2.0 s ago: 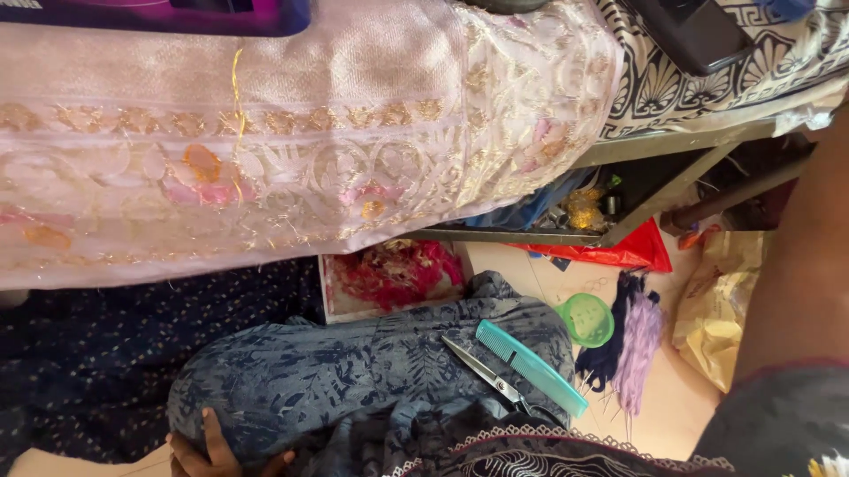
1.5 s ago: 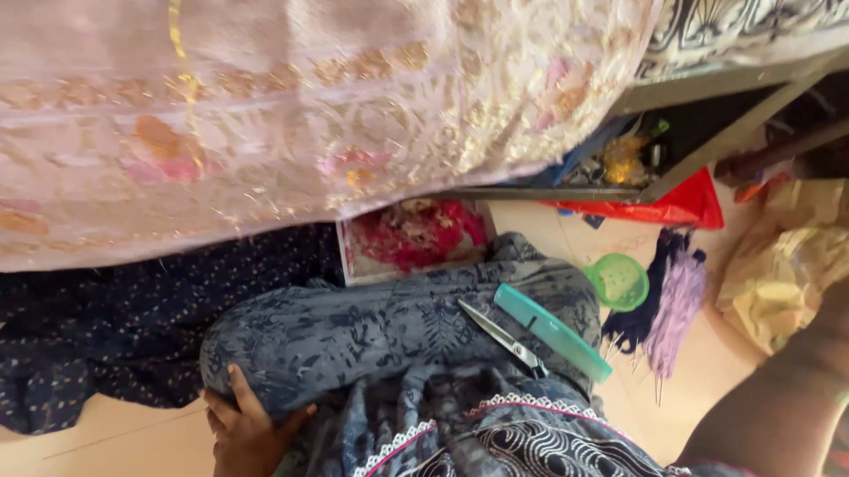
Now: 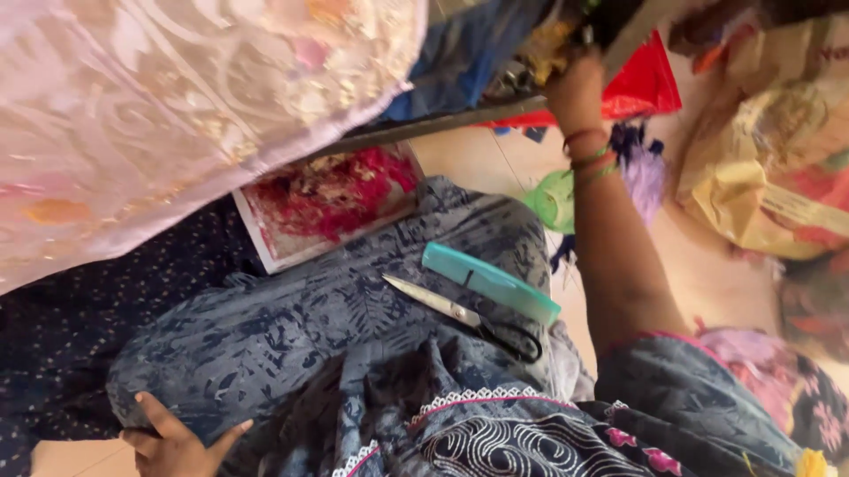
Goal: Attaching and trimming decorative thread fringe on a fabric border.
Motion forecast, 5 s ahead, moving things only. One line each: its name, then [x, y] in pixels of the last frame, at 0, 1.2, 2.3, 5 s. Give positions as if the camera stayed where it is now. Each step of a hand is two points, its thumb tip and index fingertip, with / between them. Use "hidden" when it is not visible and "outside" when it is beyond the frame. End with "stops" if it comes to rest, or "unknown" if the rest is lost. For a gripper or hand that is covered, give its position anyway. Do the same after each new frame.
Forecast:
spool of silver thread: [584, 38] hidden [301, 468] [216, 462]
left hand: [246, 429]/[132, 397] [394, 364]/[359, 263] [319, 382]/[335, 393] [296, 385]/[303, 375]
right hand: [557, 69]/[558, 62] [408, 324]/[356, 265] [435, 302]/[424, 261] unknown

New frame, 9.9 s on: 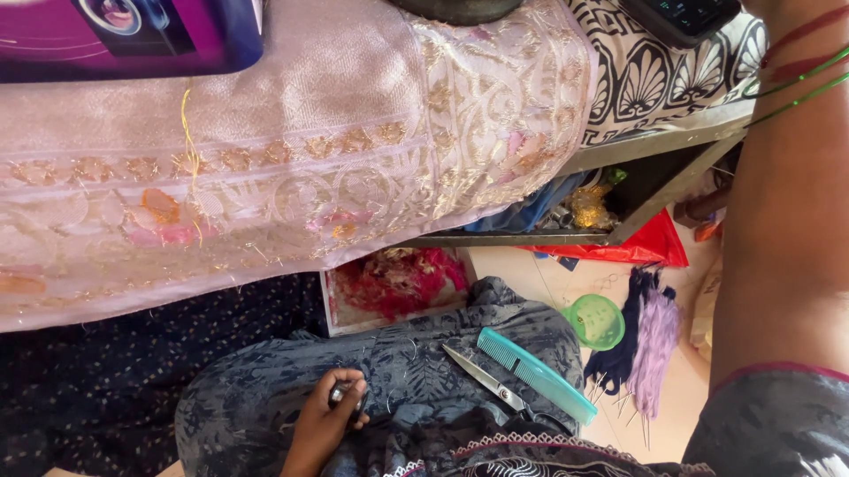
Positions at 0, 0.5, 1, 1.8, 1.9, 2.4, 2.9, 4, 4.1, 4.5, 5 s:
spool of silver thread: [341, 395] [344, 394] [351, 384] [330, 395] [331, 395] [333, 395] [336, 395] [342, 392] [344, 382] [402, 352] [490, 284]
left hand: [362, 384]/[362, 379] [363, 383]/[363, 380] [361, 394]/[356, 360] [310, 376]/[334, 383] [309, 376]/[334, 383] [313, 376]/[336, 389] [316, 375]/[338, 387] [323, 372]/[340, 379] [330, 370]/[343, 373] [414, 357]/[398, 324] [393, 331]/[400, 350]

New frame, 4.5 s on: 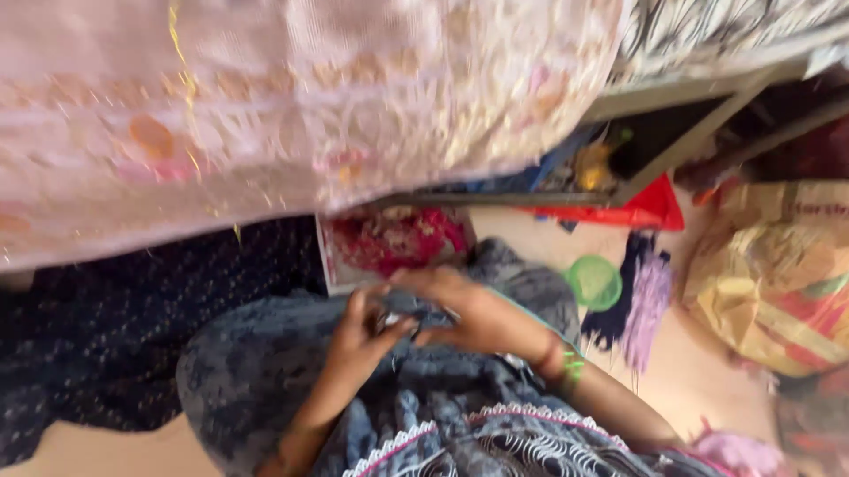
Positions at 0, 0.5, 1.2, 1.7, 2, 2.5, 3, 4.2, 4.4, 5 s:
spool of silver thread: [394, 321] [488, 252] [532, 229] [516, 237] [533, 242] [548, 271] [368, 372] [365, 368] [479, 217] [422, 329]
looped silver thread strands: hidden [425, 276] [413, 263] [394, 277] [406, 297] [417, 284] [429, 322] [451, 293] stops
left hand: [405, 326]/[389, 293] [384, 300]/[391, 318] [320, 299]/[325, 292] [268, 305]/[282, 317] [316, 308]/[327, 324] [366, 319]/[352, 296] [360, 295]/[365, 295] [363, 276]/[371, 283] [371, 288]/[377, 299] [363, 288]/[370, 291]
right hand: [440, 318]/[416, 269] [488, 259]/[482, 230] [519, 234]/[525, 214] [508, 235]/[505, 233] [521, 243]/[519, 240] [532, 276]/[532, 264] [359, 400]/[340, 340] [366, 352]/[336, 324] [480, 213]/[463, 196] [425, 336]/[408, 308]

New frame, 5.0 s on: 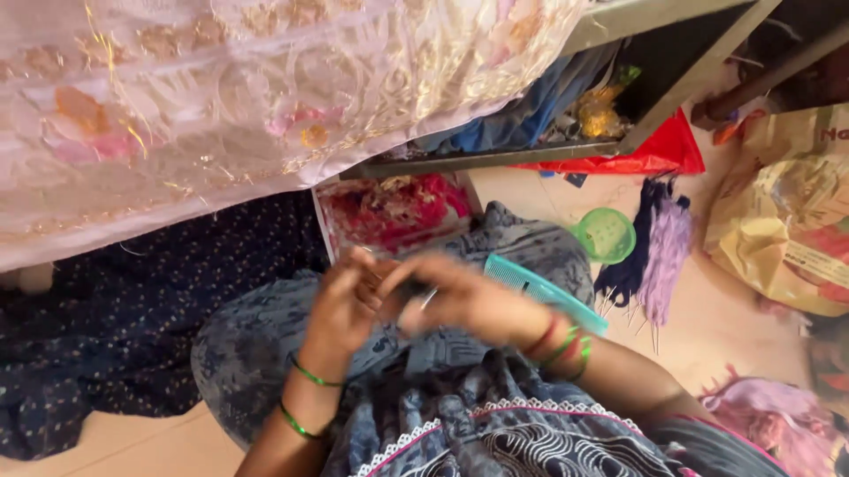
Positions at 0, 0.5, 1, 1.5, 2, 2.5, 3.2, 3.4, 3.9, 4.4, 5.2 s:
spool of silver thread: [417, 297] [531, 210] [389, 402] [411, 356] [409, 392] [405, 391] [401, 382] [407, 374] [402, 346] [403, 343] [430, 353]
looped silver thread strands: [449, 258] [445, 259] [452, 266] [461, 274] [462, 301] [459, 300] hidden hidden hidden hidden hidden
left hand: [357, 262]/[365, 265] [325, 283]/[329, 290] [411, 314]/[413, 315] [362, 316]/[378, 312] [409, 341]/[414, 362] [407, 337]/[412, 359] [401, 327]/[407, 347] [397, 321]/[406, 338] [380, 296]/[392, 311] [387, 293]/[398, 310] [419, 307]/[428, 326]
right hand: [420, 303]/[400, 276] [526, 189]/[526, 187] [406, 416]/[372, 378] [415, 371]/[385, 323] unknown

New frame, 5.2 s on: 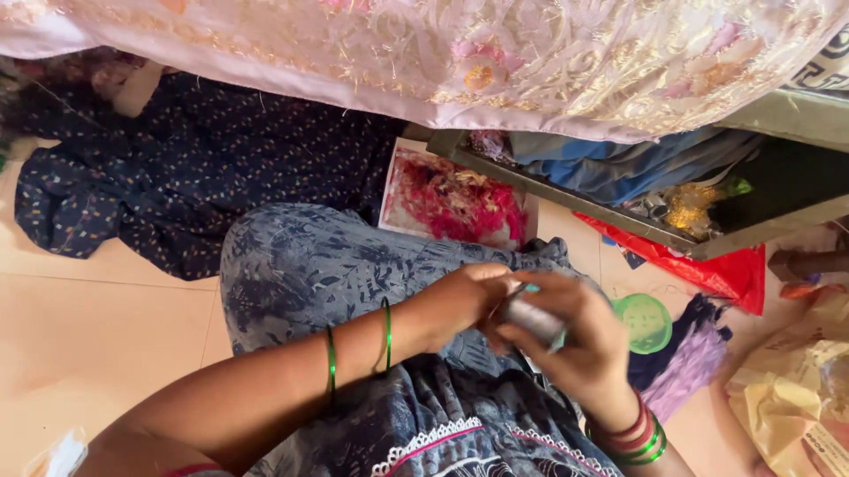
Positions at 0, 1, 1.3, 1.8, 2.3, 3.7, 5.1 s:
spool of silver thread: [533, 322] [653, 243] [593, 261] [600, 257] [554, 283] [510, 330] [479, 344]
looped silver thread strands: hidden [470, 277] [475, 279] [471, 277] [475, 257] hidden hidden
left hand: [515, 280]/[516, 301] [388, 251]/[393, 266] [390, 252]/[395, 269] [397, 250]/[401, 267] [427, 209]/[431, 226] [504, 272]/[509, 286] [507, 247]/[511, 268]
right hand: [508, 331]/[521, 298] [673, 237]/[654, 223] [591, 249]/[591, 248] [602, 245]/[598, 248] [539, 277]/[538, 255] [533, 315]/[484, 258] [509, 342]/[462, 291]

